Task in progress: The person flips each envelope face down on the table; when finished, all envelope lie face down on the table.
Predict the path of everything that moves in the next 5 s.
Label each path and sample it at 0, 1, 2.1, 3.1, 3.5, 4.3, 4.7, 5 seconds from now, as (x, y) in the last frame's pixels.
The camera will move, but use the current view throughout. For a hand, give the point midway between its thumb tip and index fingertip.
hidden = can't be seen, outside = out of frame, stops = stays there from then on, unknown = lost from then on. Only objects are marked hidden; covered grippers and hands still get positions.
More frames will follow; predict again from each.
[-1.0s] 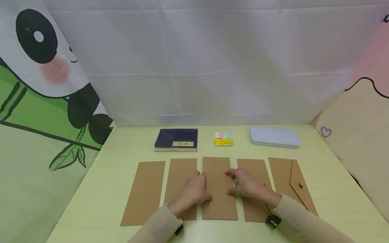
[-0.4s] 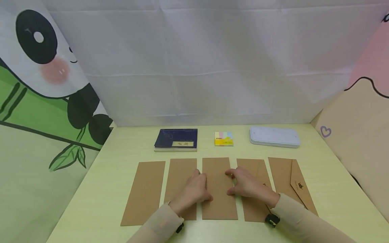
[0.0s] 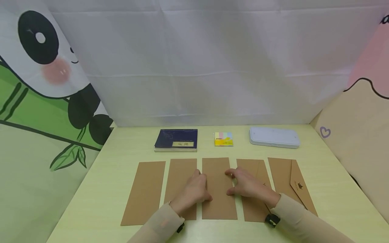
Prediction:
left hand: (203, 192) (227, 184) (234, 192) (242, 185) (247, 181) (252, 175) (253, 170) (251, 166)
right hand: (220, 182) (245, 178) (258, 179) (263, 172) (263, 169) (255, 179) (255, 177) (252, 175)

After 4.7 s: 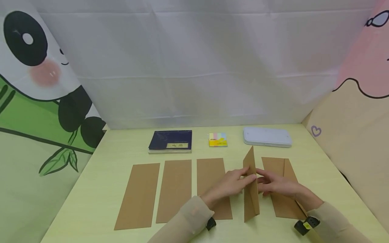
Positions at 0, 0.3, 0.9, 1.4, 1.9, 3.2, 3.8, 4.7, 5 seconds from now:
left hand: (247, 170) (245, 166) (238, 163) (232, 171) (233, 186) (247, 180) (261, 191) stops
right hand: (249, 177) (246, 175) (245, 174) (245, 179) (246, 181) (266, 173) (286, 176) (287, 180) (289, 180)

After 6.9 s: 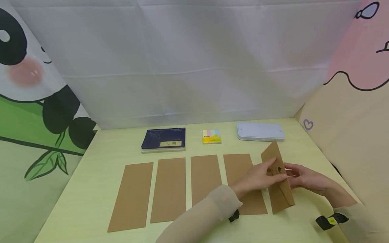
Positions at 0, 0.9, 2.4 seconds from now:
left hand: (275, 165) (268, 160) (264, 189)

